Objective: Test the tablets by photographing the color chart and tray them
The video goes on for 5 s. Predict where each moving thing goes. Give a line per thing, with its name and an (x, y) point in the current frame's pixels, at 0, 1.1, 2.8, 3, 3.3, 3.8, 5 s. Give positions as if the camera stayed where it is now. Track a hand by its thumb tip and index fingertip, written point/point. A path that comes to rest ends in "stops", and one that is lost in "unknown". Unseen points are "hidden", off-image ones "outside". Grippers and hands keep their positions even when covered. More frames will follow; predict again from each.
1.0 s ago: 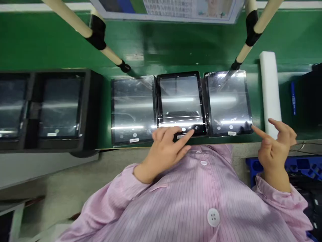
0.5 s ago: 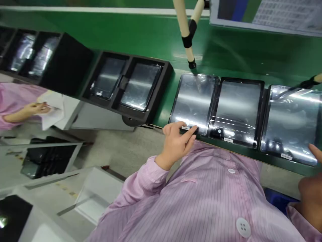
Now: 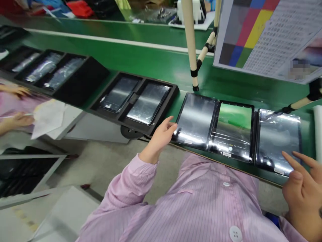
black tablet in clear film: (196, 121) (292, 65) (235, 115) (226, 118) (196, 116) (192, 116) (192, 116)
black tablet in clear film: (233, 131) (233, 131) (233, 131) (233, 131) (233, 131) (233, 131) (281, 111)
left hand: (177, 123)/(175, 116) (194, 123)/(203, 97) (191, 117)/(194, 97) (187, 120)/(190, 100) (177, 109)/(179, 99) (181, 112)/(182, 110) (202, 130)/(208, 112)
right hand: (294, 171)/(288, 152) (320, 157)/outside unknown

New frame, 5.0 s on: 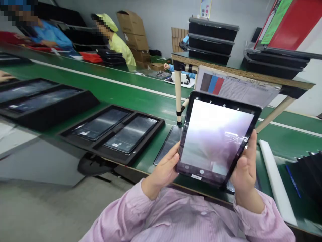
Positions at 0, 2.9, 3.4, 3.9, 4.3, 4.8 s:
black tablet in clear film: (217, 140) (207, 156) stops
black tablet in clear film: hidden (240, 170) (237, 160) (232, 139) (220, 130) (220, 129)
left hand: (179, 154)/(184, 142) (204, 170)/(205, 164) (228, 188)/(234, 199) (191, 158)/(197, 146) (198, 167)/(178, 136) (204, 167)/(177, 137)
right hand: (241, 156)/(253, 130) (256, 144)/(250, 149) unknown

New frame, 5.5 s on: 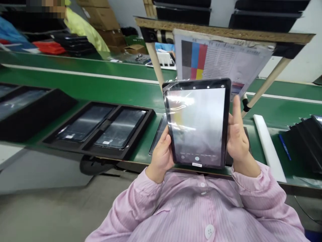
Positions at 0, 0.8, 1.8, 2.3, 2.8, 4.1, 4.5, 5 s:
black tablet in clear film: (197, 124) (238, 143) (235, 143) stops
left hand: (171, 133)/(171, 122) (233, 142)/(222, 131) (174, 134)/(175, 128) (173, 139)/(176, 134) (174, 138)/(174, 132) (221, 155)/(220, 137) (223, 150)/(219, 134) (223, 150)/(226, 142)
right hand: (235, 122)/(230, 97) (263, 127)/(251, 123) (237, 145)/(230, 137) (216, 142)/(211, 139) (248, 143)/(242, 138) (246, 133)/(240, 128) (254, 132)/(244, 126) (252, 133)/(243, 130)

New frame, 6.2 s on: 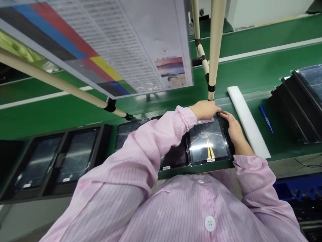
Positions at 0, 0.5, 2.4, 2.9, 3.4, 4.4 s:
black tablet in clear film: (127, 134) (127, 134) outside outside hidden hidden
black tablet in clear film: (175, 153) (175, 153) outside outside hidden hidden
black tablet in clear film: (208, 140) (205, 135) outside outside hidden hidden
left hand: (212, 114)/(220, 112) (145, 138)/(152, 131) outside/(299, 95) outside/(319, 95) (239, 154)/(237, 152) (124, 173)/(125, 164)
right hand: (231, 114)/(219, 113) (211, 130)/(203, 126) outside outside unknown

